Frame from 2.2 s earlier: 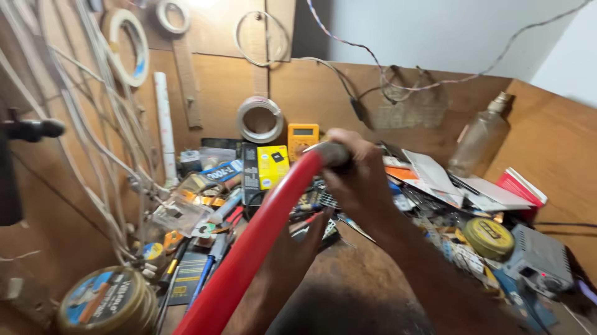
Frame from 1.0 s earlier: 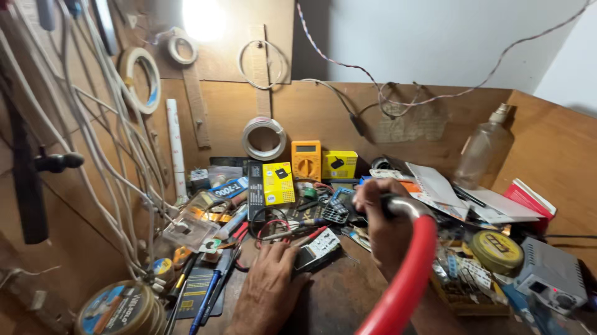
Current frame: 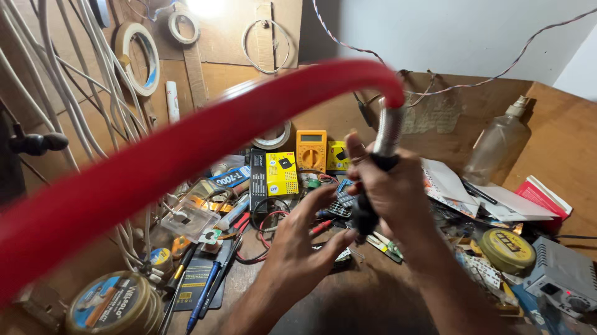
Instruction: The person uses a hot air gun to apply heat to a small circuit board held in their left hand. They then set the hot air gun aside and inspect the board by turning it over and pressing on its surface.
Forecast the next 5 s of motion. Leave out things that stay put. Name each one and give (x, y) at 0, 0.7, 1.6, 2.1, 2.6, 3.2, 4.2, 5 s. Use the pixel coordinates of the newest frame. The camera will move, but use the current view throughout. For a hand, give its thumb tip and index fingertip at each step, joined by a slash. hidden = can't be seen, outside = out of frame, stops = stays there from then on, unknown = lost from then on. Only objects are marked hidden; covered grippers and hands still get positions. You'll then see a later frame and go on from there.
hot air gun with red hose: (381, 167) (351, 194) (265, 177) (250, 180) (237, 184) (242, 190) (289, 181) (282, 170)
opened keypad phone with green circuit board: (336, 256) hidden (337, 257) (335, 258) (332, 269) (333, 252) stops
left hand: (351, 235)/(334, 189) (376, 219)/(362, 189) (296, 175)/(288, 160) (283, 180)/(264, 155) (269, 183)/(253, 161) (273, 189)/(259, 168) (315, 167)/(311, 188) (315, 159)/(314, 179)
right hand: (350, 142)/(356, 174) (309, 200)/(344, 169) (327, 274)/(358, 242) (333, 288)/(341, 253) (345, 295)/(316, 248) (318, 267)/(328, 234) (344, 244)/(356, 242) (344, 243)/(355, 244)

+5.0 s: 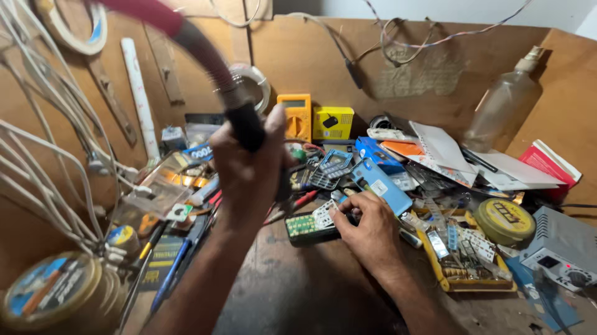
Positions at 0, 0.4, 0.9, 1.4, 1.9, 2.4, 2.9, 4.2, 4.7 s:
hot air gun with red hose: (247, 128) (250, 138) (277, 141) (272, 142) (284, 137) (261, 141) (265, 141) (254, 145) (259, 148)
left hand: (286, 112)/(288, 137) (291, 124)/(291, 151) (310, 131)/(303, 161) (311, 130)/(304, 159) (319, 129)/(309, 156) (302, 132)/(298, 158) (304, 132)/(301, 159) (296, 131)/(290, 162) (297, 135)/(291, 166)

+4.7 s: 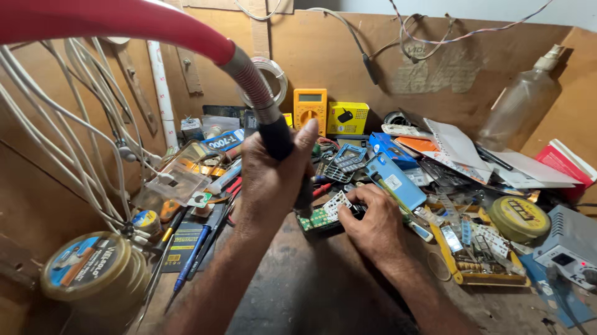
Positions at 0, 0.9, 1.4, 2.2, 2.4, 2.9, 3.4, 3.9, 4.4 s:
hot air gun with red hose: (277, 138) (280, 129) (280, 123) (284, 122) (297, 134) (288, 129) (285, 125) (275, 123) (287, 125)
left hand: (314, 126)/(307, 156) (320, 119)/(311, 146) (324, 112)/(312, 140) (323, 118)/(315, 143) (333, 125)/(325, 148) (330, 118)/(321, 149) (330, 120)/(323, 148) (319, 118)/(311, 147) (329, 119)/(322, 145)

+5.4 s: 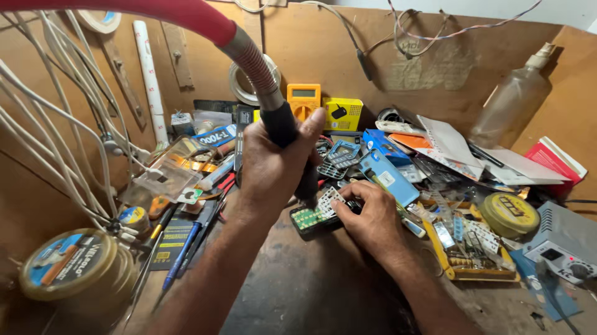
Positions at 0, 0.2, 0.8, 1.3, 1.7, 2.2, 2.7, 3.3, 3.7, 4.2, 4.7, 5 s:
hot air gun with red hose: (280, 125) (275, 122) (280, 124) (293, 124) (288, 121) (282, 123) (282, 118) (281, 121) (279, 112) (289, 117) (285, 115) (282, 117)
left hand: (315, 116)/(310, 143) (316, 113)/(309, 141) (318, 118)/(310, 147) (331, 120)/(322, 148) (332, 114)/(323, 140) (326, 116)/(315, 146) (324, 113)/(317, 142) (318, 117)/(309, 146) (320, 111)/(313, 134) (330, 113)/(318, 143) (327, 109)/(318, 141) (321, 110)/(316, 138)

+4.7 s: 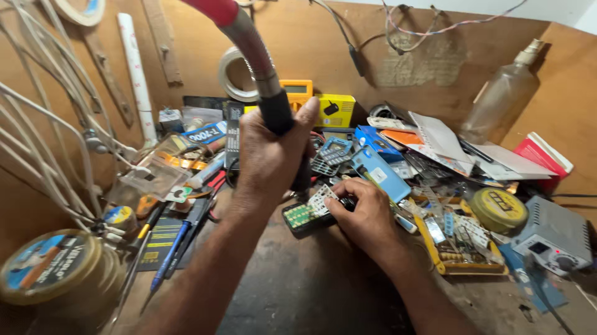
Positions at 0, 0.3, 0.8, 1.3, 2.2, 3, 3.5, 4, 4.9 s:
hot air gun with red hose: (276, 112) (273, 114) (268, 114) (265, 115) (277, 121) (282, 123) (270, 122) (270, 115) (278, 118)
left hand: (319, 106)/(310, 138) (313, 107)/(308, 135) (310, 104)/(304, 132) (308, 109)/(301, 133) (312, 115)/(306, 141) (316, 114)/(310, 139) (309, 112)/(302, 140) (312, 107)/(306, 134) (315, 109)/(307, 137)

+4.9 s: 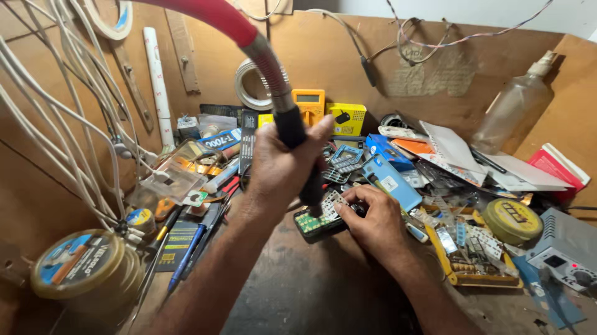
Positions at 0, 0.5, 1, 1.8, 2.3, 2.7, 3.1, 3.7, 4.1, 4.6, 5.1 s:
hot air gun with red hose: (290, 127) (277, 125) (285, 126) (284, 124) (276, 124) (283, 128) (278, 128) (295, 129) (288, 123) (288, 121) (295, 129)

